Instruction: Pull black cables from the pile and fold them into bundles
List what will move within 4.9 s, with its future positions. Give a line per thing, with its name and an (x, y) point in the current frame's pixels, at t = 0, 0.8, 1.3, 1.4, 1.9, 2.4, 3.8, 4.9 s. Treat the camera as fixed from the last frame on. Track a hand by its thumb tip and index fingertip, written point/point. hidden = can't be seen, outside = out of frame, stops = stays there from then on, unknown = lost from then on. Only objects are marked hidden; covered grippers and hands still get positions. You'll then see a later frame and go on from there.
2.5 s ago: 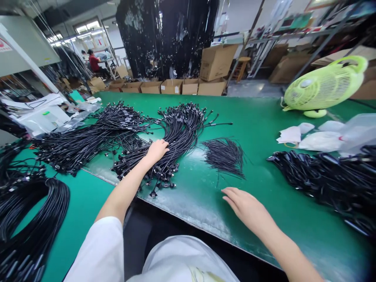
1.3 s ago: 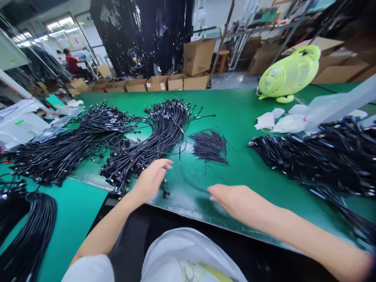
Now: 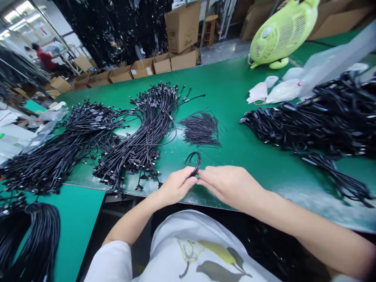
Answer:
black cable: (194, 164) (193, 163) (204, 173) (204, 174) (205, 181) (205, 194) (193, 166) (196, 179)
left hand: (195, 174)/(198, 175) (187, 168)/(189, 177) (205, 188)/(207, 187) (207, 189)/(209, 190) (202, 184)/(200, 195) (204, 196)/(200, 205) (195, 170)/(195, 174) (191, 183)/(193, 186)
right hand: (200, 181)/(204, 185) (207, 152)/(207, 169) (195, 163)/(198, 160) (196, 162)/(198, 156) (199, 161)/(199, 161) (204, 194)/(203, 192) (208, 165)/(207, 163) (192, 185)/(193, 185)

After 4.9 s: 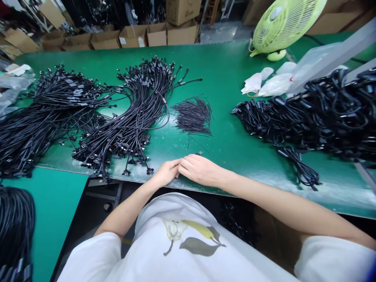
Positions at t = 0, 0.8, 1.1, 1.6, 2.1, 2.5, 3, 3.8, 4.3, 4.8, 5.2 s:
black cable: (186, 165) (187, 180) (188, 178) (191, 173) (187, 150) (187, 147) (194, 156) (184, 157) (189, 166) (190, 162) (197, 163)
left hand: (180, 168)/(181, 172) (193, 177)/(189, 180) (193, 176)/(187, 179) (190, 174)/(191, 179) (182, 159)/(191, 156) (181, 156)/(187, 145) (182, 153)/(196, 152) (184, 156)/(195, 171) (190, 171)/(187, 159) (192, 171)/(194, 159) (199, 167)/(196, 171)
right hand: (182, 170)/(182, 171) (193, 175)/(197, 178) (193, 175)/(196, 177) (198, 175)/(198, 177) (188, 159)/(191, 159) (186, 152)/(185, 156) (191, 155)/(192, 160) (190, 160)/(188, 166) (192, 159)/(189, 165) (187, 166)/(190, 171) (194, 154)/(194, 150)

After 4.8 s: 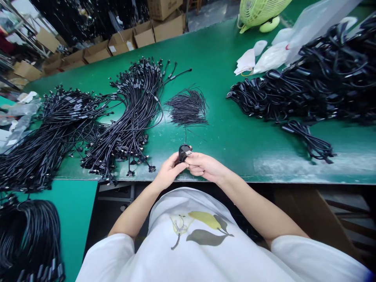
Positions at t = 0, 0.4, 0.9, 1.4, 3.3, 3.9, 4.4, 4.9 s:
black cable: (184, 154) (192, 154) (200, 153) (195, 146) (323, 130) hidden hidden hidden
black cable: hidden hidden hidden hidden hidden hidden (139, 108) (173, 140)
left hand: (188, 163)/(189, 151) (194, 158)/(194, 162) (193, 149)/(198, 164) (189, 145)/(200, 150) unknown
right hand: (182, 159)/(187, 163) (186, 146)/(187, 142) (199, 136)/(197, 135) (193, 168)/(193, 146) (308, 131)/(322, 130) (204, 133)/(202, 128) (170, 51)/(172, 57) (186, 152)/(191, 152)

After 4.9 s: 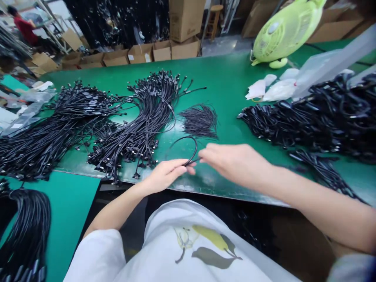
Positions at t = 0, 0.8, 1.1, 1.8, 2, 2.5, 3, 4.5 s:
black cable: (192, 149) (187, 132) (190, 139) (194, 148) (200, 151) (199, 155) (203, 165) (181, 155)
left hand: (182, 163)/(189, 163) (155, 137)/(160, 131) (180, 143)/(184, 143) (180, 147)/(186, 165) (184, 149)/(187, 167) (192, 157)/(195, 172) (203, 173)/(198, 187) (180, 154)/(187, 158)
right hand: (203, 162)/(207, 163) (233, 149)/(224, 144) (214, 163)/(217, 165) (211, 147)/(207, 158) (218, 146)/(213, 163) (210, 154)/(201, 151) (202, 164)/(200, 154) (187, 169)/(182, 165)

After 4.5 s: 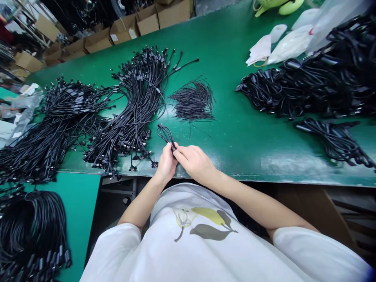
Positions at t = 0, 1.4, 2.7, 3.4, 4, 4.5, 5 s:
black cable: (170, 143) (195, 167) (189, 146) (190, 155) (180, 146) (182, 157) (187, 158)
left hand: (170, 142)/(178, 145) (197, 172)/(195, 177) (186, 151)/(187, 140) (192, 158)/(190, 149) (179, 143)/(187, 140) (184, 151)/(194, 151) (186, 153)/(197, 158)
right hand: (177, 157)/(173, 153) (197, 167)/(201, 169) (189, 156)/(192, 159) (189, 164)/(190, 161) (182, 146)/(185, 154) (186, 157)/(189, 164) (190, 158)/(193, 166)

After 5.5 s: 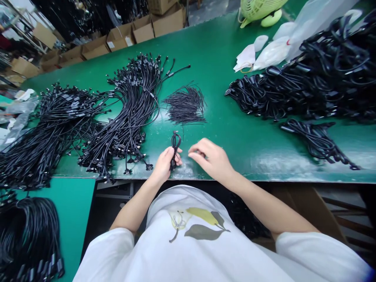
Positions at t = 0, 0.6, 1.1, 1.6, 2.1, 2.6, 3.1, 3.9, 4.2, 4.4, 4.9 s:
black cable: (175, 150) (184, 157) (186, 154) (180, 152) (216, 140) (331, 129) hidden hidden hidden hidden hidden
black cable: hidden hidden hidden hidden hidden hidden hidden (140, 104) (159, 133) (180, 147) (153, 132)
left hand: (177, 147)/(182, 153) (185, 158)/(185, 157) (181, 155)/(183, 152) (173, 140)/(182, 143) (187, 153)/(189, 146) (168, 153)/(172, 149) (128, 135)/(127, 128) (78, 156)/(83, 154) (117, 143)/(125, 144) (170, 155)/(178, 156) (131, 133)/(137, 125)
right hand: (185, 155)/(187, 156) (186, 161)/(188, 149) (193, 154)/(193, 150) (189, 156)/(183, 149) (219, 147)/(219, 138) (327, 128)/(331, 130) unknown

